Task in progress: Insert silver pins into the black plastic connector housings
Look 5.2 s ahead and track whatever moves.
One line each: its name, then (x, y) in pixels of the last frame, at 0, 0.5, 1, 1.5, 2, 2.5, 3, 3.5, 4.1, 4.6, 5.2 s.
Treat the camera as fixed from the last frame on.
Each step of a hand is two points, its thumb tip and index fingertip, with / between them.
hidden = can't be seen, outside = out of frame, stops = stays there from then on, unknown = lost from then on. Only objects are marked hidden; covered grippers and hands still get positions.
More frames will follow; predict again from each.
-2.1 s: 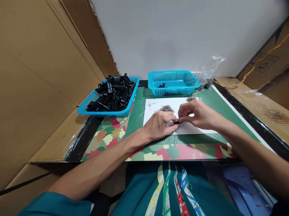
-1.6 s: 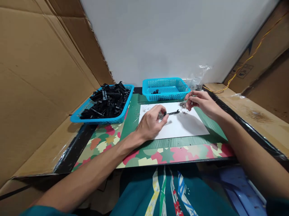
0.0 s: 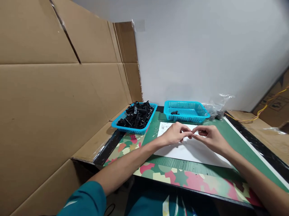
black plastic connector housing: hidden hidden hidden (173, 112) (190, 142) (190, 141) (190, 139) (190, 138) (190, 137) (190, 144) (189, 139)
left hand: (194, 134)/(194, 138) (152, 106)/(153, 106) (140, 115)/(139, 114) (173, 108)/(168, 114) (194, 136)/(191, 136) (193, 141)/(193, 139) (192, 137)/(192, 136) (193, 138)/(194, 134) (192, 135)/(190, 136) (195, 141)/(190, 142) (192, 136)/(190, 136)
right hand: (190, 133)/(192, 136) (195, 131)/(198, 134) (195, 131)/(199, 132) (194, 131)/(195, 129) (194, 135)/(196, 134) (194, 140)/(190, 134) (191, 136)/(189, 131) (193, 135)/(191, 129) (192, 131)/(192, 130) (192, 137)/(190, 138) (192, 134)/(194, 136)

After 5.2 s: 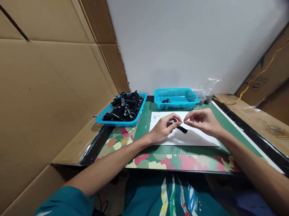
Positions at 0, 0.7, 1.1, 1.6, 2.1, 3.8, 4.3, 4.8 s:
black plastic connector housing: (180, 127) (176, 125) (178, 125) (181, 130) (181, 130) (184, 132) (182, 130) (181, 129)
left hand: (183, 123)/(181, 124) (180, 123)/(179, 124) (182, 128)/(182, 122) (185, 136)/(185, 129) (186, 136)/(185, 128) (189, 137)/(186, 130) (185, 136)/(185, 130) (186, 134)/(185, 128)

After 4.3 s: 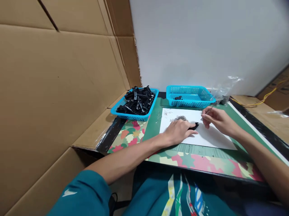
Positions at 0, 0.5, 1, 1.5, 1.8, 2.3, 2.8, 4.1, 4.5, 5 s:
black plastic connector housing: (193, 127) (193, 127) (193, 126) (184, 110) (180, 109) (183, 108) (187, 115) (188, 119) (188, 114) (188, 115)
left hand: (197, 133)/(196, 128) (198, 132)/(196, 126) (198, 132)/(197, 126) (189, 111)/(190, 109) (186, 109)/(187, 107) (186, 112)/(187, 112) (190, 119)/(191, 121) (195, 121)/(194, 126) (192, 117)/(191, 120) (192, 117)/(191, 120)
right hand: (201, 115)/(204, 119) (198, 116)/(202, 121) (196, 119)/(201, 122) (204, 108)/(205, 112) (197, 114)/(199, 116) (190, 125)/(191, 126) (194, 119)/(195, 122) (194, 120)/(196, 119) (194, 116)/(194, 120) (193, 117)/(192, 120)

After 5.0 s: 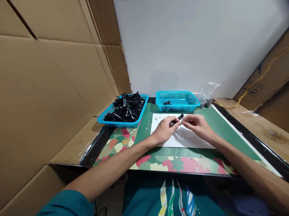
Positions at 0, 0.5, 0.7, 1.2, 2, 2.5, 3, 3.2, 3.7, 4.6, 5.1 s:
black plastic connector housing: (177, 120) (183, 116) (183, 117) (183, 117) (184, 119) (181, 124) (186, 130) (186, 130) (183, 130) stops
thin metal rod tool: hidden (187, 129) (185, 130) (185, 132) (189, 128) (189, 128) (194, 118) (196, 115) (188, 119) stops
left hand: (181, 123)/(181, 125) (183, 124)/(182, 112) (183, 125)/(183, 113) (183, 124)/(184, 114) (183, 120)/(184, 129) (182, 126)/(182, 121) (182, 132)/(184, 130) (182, 132)/(184, 129) (182, 132)/(184, 130) (181, 131)/(181, 134) (181, 132)/(179, 136)
right hand: (182, 122)/(182, 125) (187, 124)/(182, 126) (186, 125)/(181, 126) (186, 126)/(180, 126) (188, 122)/(181, 122) (187, 123)/(184, 125) (190, 115)/(189, 121) (190, 114)/(191, 122) (183, 126)/(186, 130) (184, 128)/(184, 131) (183, 128)/(183, 133)

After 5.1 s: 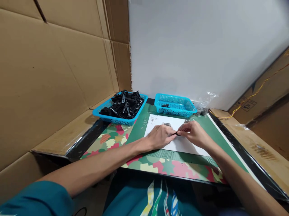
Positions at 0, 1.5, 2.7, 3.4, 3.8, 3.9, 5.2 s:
black plastic connector housing: (176, 133) (179, 133) (182, 126) (185, 128) (186, 130) (187, 131) hidden
thin metal rod tool: (184, 124) (216, 102) (199, 109) (201, 109) (200, 110) (200, 110) hidden
left hand: (176, 136)/(173, 140) (177, 137)/(179, 134) (175, 130)/(177, 126) (176, 128)/(178, 123) (177, 128)/(182, 124) (177, 128)/(183, 125) (156, 97)/(156, 98)
right hand: (178, 132)/(178, 137) (201, 103)/(202, 106) (192, 111)/(191, 118) (192, 111)/(192, 119) (191, 112)/(193, 121) (191, 112)/(192, 121) (188, 124)/(188, 126)

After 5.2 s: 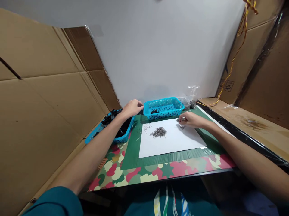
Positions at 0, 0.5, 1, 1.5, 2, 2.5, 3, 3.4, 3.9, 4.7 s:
black plastic connector housing: hidden hidden hidden (120, 103) (163, 134) (160, 131) stops
left hand: (143, 108)/(143, 108) (118, 123)/(115, 122) (115, 120)/(113, 116) (121, 104)/(122, 104) (166, 127)/(164, 125) (169, 130)/(170, 130) (167, 128)/(168, 132) (166, 126)/(166, 130) (165, 127)/(167, 127) (167, 127)/(167, 131)
right hand: (180, 123)/(180, 124) (177, 125)/(179, 126) (174, 122)/(179, 123) (173, 119)/(178, 122) (168, 122)/(174, 124) (165, 126)/(171, 128) (164, 126)/(169, 129) (165, 125)/(168, 127) (165, 126)/(169, 127) (168, 124)/(170, 126)

